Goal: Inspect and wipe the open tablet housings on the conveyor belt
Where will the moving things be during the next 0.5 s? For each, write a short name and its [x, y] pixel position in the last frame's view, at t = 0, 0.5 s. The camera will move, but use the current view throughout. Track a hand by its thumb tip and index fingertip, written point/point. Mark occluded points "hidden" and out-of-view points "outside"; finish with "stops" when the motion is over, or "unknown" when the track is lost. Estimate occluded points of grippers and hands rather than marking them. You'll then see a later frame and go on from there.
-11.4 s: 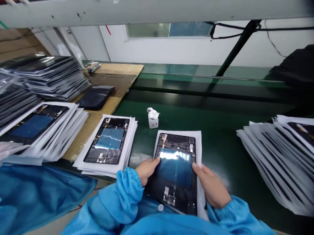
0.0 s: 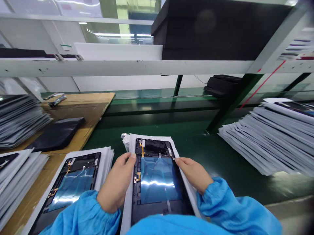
open black tablet housing with blue film on white foam sheet: [158, 180] [155, 168]
left hand: [136, 154]/[138, 153] [127, 148]/[126, 140]

